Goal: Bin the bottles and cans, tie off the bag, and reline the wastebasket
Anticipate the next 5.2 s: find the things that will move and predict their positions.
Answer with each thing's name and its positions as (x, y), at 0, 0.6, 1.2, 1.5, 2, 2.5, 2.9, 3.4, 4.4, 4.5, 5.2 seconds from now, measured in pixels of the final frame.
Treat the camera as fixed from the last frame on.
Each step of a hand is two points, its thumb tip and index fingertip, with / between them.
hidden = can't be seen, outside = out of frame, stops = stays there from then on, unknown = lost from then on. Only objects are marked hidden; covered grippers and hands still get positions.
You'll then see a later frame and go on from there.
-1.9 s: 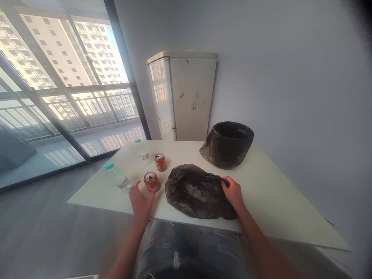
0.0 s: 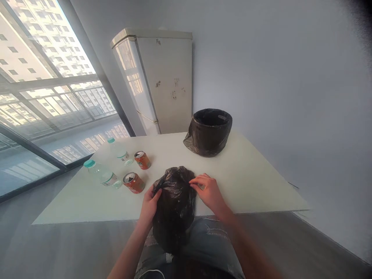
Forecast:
loose black trash bag: (174, 205) (207, 218) (186, 187) (184, 215) (190, 169) (155, 204) (193, 172) (211, 180) (197, 174) (197, 175) (193, 176)
left hand: (163, 187)/(164, 183) (200, 197)/(179, 161) (195, 188)/(192, 194) (195, 184)/(182, 167) (185, 196)/(187, 203) (197, 192)/(184, 176) (183, 194)/(185, 198) (191, 195)/(191, 197) (194, 174)/(193, 167) (193, 173)/(192, 168) (191, 178)/(191, 167)
right hand: (191, 183)/(188, 185) (190, 171)/(189, 181) (190, 120)/(195, 125) (173, 172)/(172, 179) (218, 87)/(224, 89) (176, 189)/(175, 198) (259, 99)/(238, 108) (221, 151)/(221, 156) (206, 176)/(203, 167) (205, 176)/(203, 166) (200, 177)/(194, 169)

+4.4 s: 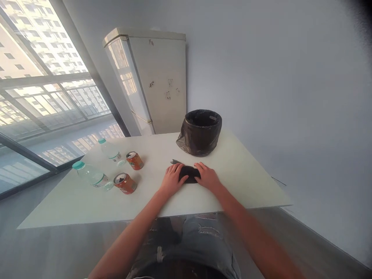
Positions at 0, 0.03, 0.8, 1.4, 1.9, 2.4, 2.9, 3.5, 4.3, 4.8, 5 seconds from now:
loose black trash bag: (188, 174) (188, 175) (184, 175) (184, 181) (184, 185) (185, 187) (184, 179) (181, 188) (190, 183) (176, 175) (176, 177)
left hand: (185, 174)/(184, 167) (184, 172)/(184, 168) (182, 178)/(183, 167) (185, 222)/(186, 195) (177, 187)/(177, 183) (176, 193)/(181, 192) (178, 188)/(177, 189) (178, 189)/(176, 184) (172, 183)/(174, 184) (157, 173)/(157, 171) (146, 166)/(151, 161)
right hand: (197, 176)/(194, 167) (196, 176)/(194, 166) (191, 177)/(186, 169) (192, 211)/(188, 189) (193, 189)/(193, 193) (192, 195)/(185, 190) (193, 189)/(187, 180) (188, 200)/(179, 194) (204, 182)/(200, 178) (195, 195)/(190, 185) (206, 189)/(198, 189)

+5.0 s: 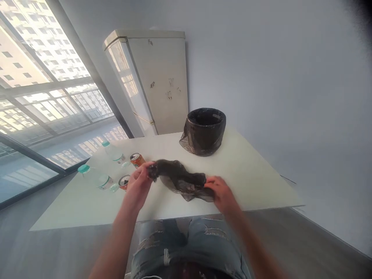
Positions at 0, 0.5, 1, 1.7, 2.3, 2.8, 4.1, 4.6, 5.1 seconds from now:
loose black trash bag: (180, 178) (190, 183) (190, 185) (189, 186) (187, 184) (190, 187) (182, 178) (189, 176) (186, 179)
left hand: (150, 169)/(154, 163) (157, 144)/(158, 147) unknown
right hand: (211, 190)/(203, 190) (235, 184)/(228, 179) (217, 186)/(210, 179) (201, 184)/(200, 171) (202, 218)/(198, 202) (221, 215)/(208, 208) (202, 161)/(203, 155) (170, 180)/(167, 172) (202, 169)/(200, 161)

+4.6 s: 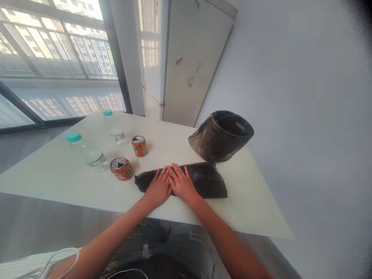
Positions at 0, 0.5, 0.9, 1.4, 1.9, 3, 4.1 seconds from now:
loose black trash bag: (192, 179) (186, 180) (183, 180) (181, 181) (180, 181) (185, 177) (179, 178)
left hand: (172, 185)/(173, 172) (174, 185)/(174, 170) (164, 185)/(163, 170) (153, 185)/(152, 170) (149, 186)/(147, 172) stops
right hand: (171, 178)/(169, 167) (206, 175)/(205, 165) (208, 175)/(208, 165) (208, 175)/(208, 165) (209, 169)/(210, 162) (165, 176)/(165, 165) (207, 174)/(206, 164)

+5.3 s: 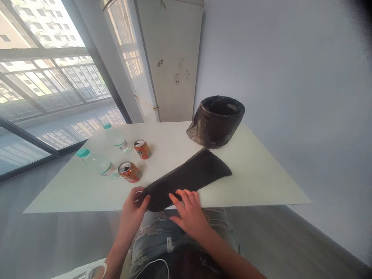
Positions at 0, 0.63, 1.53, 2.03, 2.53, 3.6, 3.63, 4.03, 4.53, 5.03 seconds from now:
loose black trash bag: (186, 178) (191, 183) (205, 173) (204, 174) (197, 163) (195, 176) (195, 175) (194, 175) (196, 172) (199, 173)
left hand: (149, 194)/(145, 191) (131, 197)/(141, 186) (198, 174)/(193, 169) (196, 186)/(197, 180) (182, 180)/(177, 166) (188, 180)/(180, 168) (188, 180)/(180, 168) (188, 180)/(180, 168) (188, 180)/(180, 168) (186, 181)/(184, 173)
right hand: (170, 216)/(170, 195) (179, 203)/(174, 204) (210, 162)/(212, 172) (211, 172)/(209, 168) (190, 177)/(184, 170) (187, 169)/(184, 159) (187, 169)/(185, 158) (194, 165)/(192, 154) (201, 161)/(199, 152) (213, 156)/(207, 154)

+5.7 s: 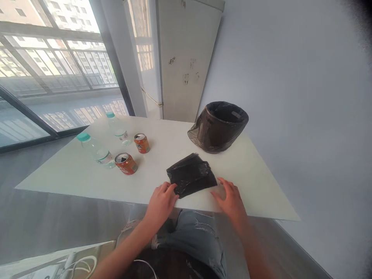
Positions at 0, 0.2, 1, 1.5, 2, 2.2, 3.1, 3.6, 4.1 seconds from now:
loose black trash bag: (191, 175) (192, 174) (183, 187) (176, 187) (173, 183) (173, 183) (173, 187) (175, 186) (182, 185)
left hand: (177, 196)/(178, 188) (183, 194)/(186, 191) (166, 205)/(172, 203) (153, 191)/(155, 189) (153, 180)/(152, 179) (153, 180)/(154, 175) (171, 189)/(172, 175) (171, 189)/(172, 175) (167, 190)/(172, 175)
right hand: (213, 190)/(218, 180) (210, 181)/(216, 173) (200, 209)/(195, 188) (199, 198)/(188, 185) (189, 178)/(191, 174) (192, 178)/(193, 173) (174, 183)/(173, 173) (181, 184)/(178, 173) (154, 186)/(156, 173)

